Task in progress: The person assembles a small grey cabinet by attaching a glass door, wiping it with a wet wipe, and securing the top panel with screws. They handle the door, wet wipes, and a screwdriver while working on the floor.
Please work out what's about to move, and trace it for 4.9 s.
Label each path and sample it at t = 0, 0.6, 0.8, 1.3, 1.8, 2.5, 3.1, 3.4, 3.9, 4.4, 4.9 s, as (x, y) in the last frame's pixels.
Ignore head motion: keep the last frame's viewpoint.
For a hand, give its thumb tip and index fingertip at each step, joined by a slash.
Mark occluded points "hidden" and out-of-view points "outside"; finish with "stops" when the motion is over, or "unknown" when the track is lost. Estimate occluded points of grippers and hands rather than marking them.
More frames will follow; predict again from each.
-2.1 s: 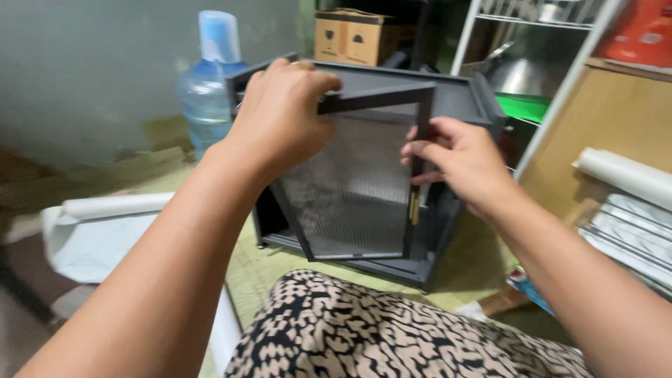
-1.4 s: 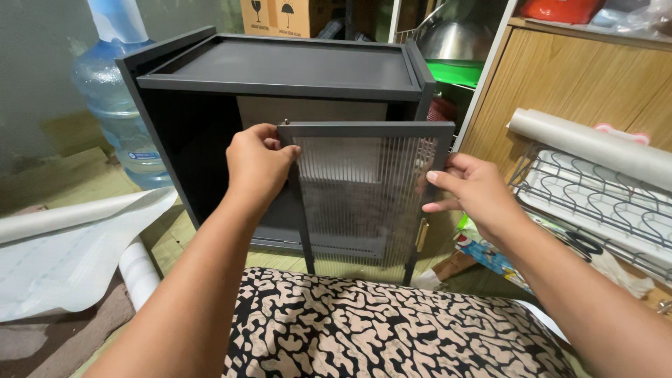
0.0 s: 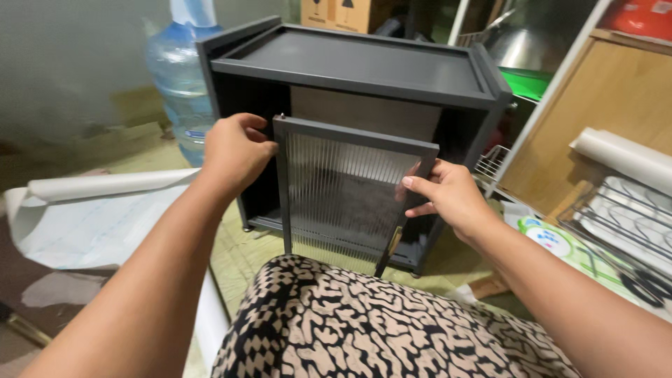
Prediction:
grey-framed ribbed glass door: (349, 194) (68, 186) (34, 216) (212, 160) (307, 157) (228, 171) (352, 165) stops
grey-framed ribbed glass door: hidden outside outside (137, 233) (243, 202) (242, 209) (300, 198) (392, 199) (450, 224) (448, 219) (451, 217)
left hand: (271, 145)/(263, 123) outside outside (154, 165)/(180, 135) (251, 140)/(274, 126) (248, 159)/(266, 142) (314, 148)/(337, 128) (411, 150)/(438, 131) (493, 183)/(522, 172) (485, 183)/(511, 167) (482, 181)/(509, 166)
right hand: (408, 179)/(405, 179) (268, 124)/(271, 129) (249, 128)/(248, 132) (331, 107)/(331, 110) (344, 144)/(342, 145) (288, 147)/(286, 150) (368, 153)/(363, 162) (524, 180)/(516, 184) outside outside outside

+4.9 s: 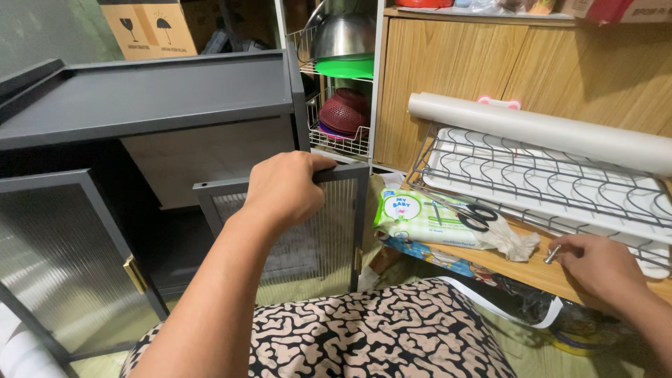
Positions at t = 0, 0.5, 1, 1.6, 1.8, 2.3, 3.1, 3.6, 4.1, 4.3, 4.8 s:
grey-framed ribbed glass door: (294, 236) (283, 239) (245, 237) (181, 262) (144, 267) (135, 256) (125, 246) (122, 243) (117, 240) stops
small metal hinge pin: hidden hidden hidden (393, 203) (330, 245) (311, 248) hidden hidden hidden hidden hidden
left hand: (309, 190)/(331, 165) (303, 189)/(326, 162) (260, 187)/(280, 157) (183, 202)/(206, 169) (150, 206)/(173, 173) (138, 197)/(148, 166) (141, 203)/(132, 155) (145, 201)/(129, 154) (140, 198)/(127, 156) stops
right hand: (564, 258)/(557, 252) (566, 259)/(567, 254) (636, 229)/(622, 221) (405, 195)/(403, 192) (337, 238)/(336, 236) (317, 248)/(315, 245) (306, 262)/(305, 262) (303, 250)/(306, 250) (316, 254)/(313, 253) (311, 253)/(311, 251) (306, 259)/(307, 259)

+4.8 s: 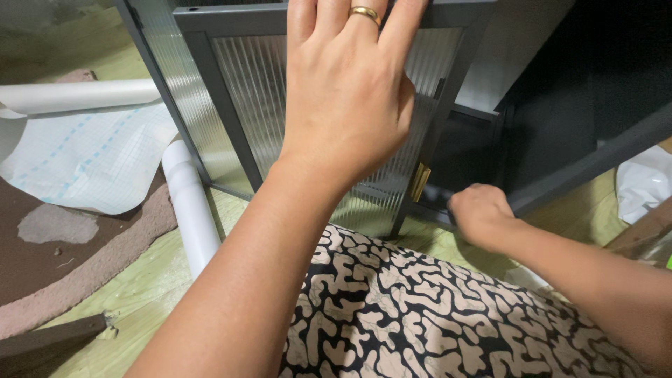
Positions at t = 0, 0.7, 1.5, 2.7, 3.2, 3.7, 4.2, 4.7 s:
grey-framed ribbed glass door: (332, 121) (334, 125) (341, 125) (342, 127) (338, 127) (340, 134) (357, 158) (408, 141)
left hand: (386, 66)/outside (394, 73)/outside (403, 73)/outside (404, 75)/outside (403, 76)/outside (406, 84)/outside (266, 85)/outside (302, 117)/(284, 105)
right hand: (468, 218)/(467, 218) (457, 241)/(460, 239) (460, 235)/(461, 234) (464, 219)/(463, 221) (472, 217)/(468, 219) (457, 218)/(456, 213) (433, 172)/(424, 168) (516, 154)/(499, 147)

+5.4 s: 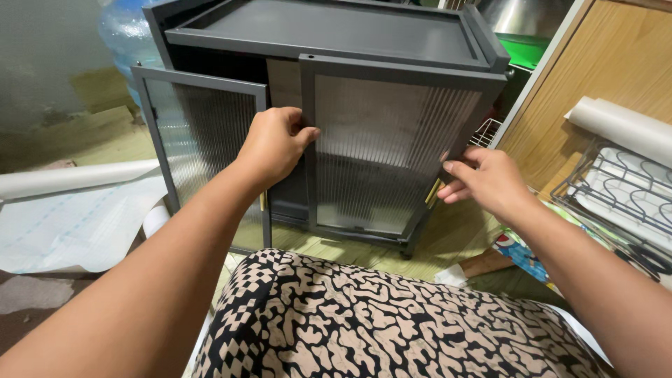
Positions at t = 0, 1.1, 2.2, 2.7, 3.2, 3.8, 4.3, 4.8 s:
grey-framed ribbed glass door: (383, 155) (398, 166) (382, 61) (379, 73) (429, 148) (390, 58) (375, 63) (393, 54)
left hand: (317, 130)/(304, 128) (450, 100)/(442, 80) (313, 95)/(324, 104) (300, 66)/(307, 80) (342, 42)/(350, 73) (290, 95)/(307, 93) (277, 63)/(291, 73) (279, 54)/(308, 72)
right hand: (449, 164)/(442, 163) (523, 102)/(519, 92) (548, 143)/(536, 149) (510, 172)/(506, 156) (545, 168)/(526, 173) (478, 68)/(471, 78) (450, 63)/(438, 78) (507, 94)/(490, 109)

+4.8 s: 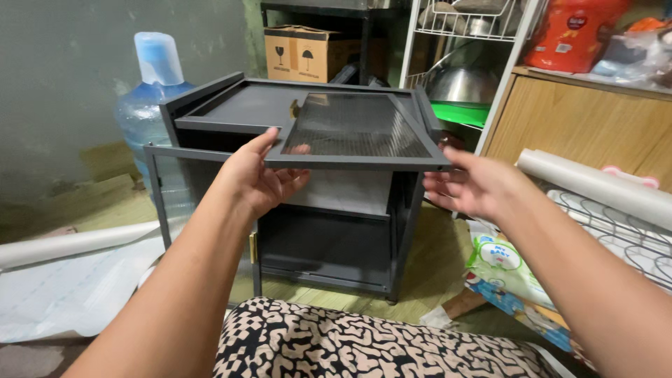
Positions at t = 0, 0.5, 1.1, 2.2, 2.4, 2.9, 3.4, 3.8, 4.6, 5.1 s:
grey-framed ribbed glass door: (357, 128) (330, 129) stops
green wet wipes pack: (509, 271) (509, 271) (509, 271) (512, 260) (508, 261) (515, 261) (519, 261) (519, 263) (515, 261) (512, 262)
black-handled scissors: hidden hidden (565, 259) (607, 228) (614, 236) (649, 255) stops
left hand: (272, 131)/(294, 143) (342, 217)/(353, 220) (433, 252)/(437, 258) (454, 254)/(463, 258) (457, 258)/(464, 263) (460, 258)/(466, 263) (471, 261)/(470, 267) (472, 259)/(449, 235) (544, 273)/(527, 259) (547, 269)/(522, 259)
right hand: (447, 153)/(437, 164) (554, 270)/(558, 272) (568, 272)/(568, 275) (607, 244)/(613, 243) (620, 252)/(628, 254) (596, 289)/(615, 290) (543, 282)/(558, 279) (529, 276)/(545, 283) (540, 263)/(536, 260) (549, 266)/(548, 258)

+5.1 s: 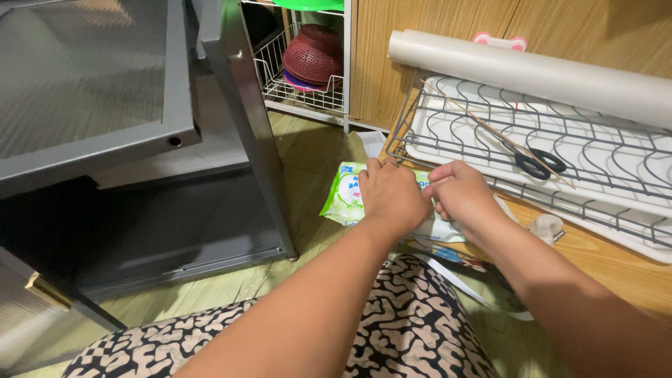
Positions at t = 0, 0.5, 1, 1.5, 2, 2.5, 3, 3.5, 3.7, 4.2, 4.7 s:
grey-framed ribbed glass door: (68, 79) (68, 79) (68, 79) (68, 79) (68, 79) (68, 79) (68, 79) (68, 79) (68, 79) (91, 78) (48, 38)
green wet wipes pack: (388, 205) (406, 204) (389, 208) (404, 211) (403, 211) (395, 202) (382, 236) stops
white wet wipe: hidden hidden hidden (414, 183) (407, 169) (455, 135) (438, 152) (366, 112) (285, 123) (152, 140) outside
left hand: (430, 196)/(405, 188) (377, 151)/(373, 160) (365, 164)/(360, 172) (374, 163)/(368, 174) (374, 163)/(368, 174) (425, 219)/(406, 200) (392, 92)/(409, 129) (259, 23)/(269, 30) (154, 6)/(178, 1) outside outside
right hand: (433, 189)/(432, 177) (418, 199)/(420, 190) (399, 190)/(399, 190) (415, 179)/(416, 183) (425, 150)/(422, 148) (505, 87)/(491, 86) (461, 90)/(466, 45) (409, 62)/(389, 42) (313, 58)/(282, 73) (135, 108)/(129, 109) outside

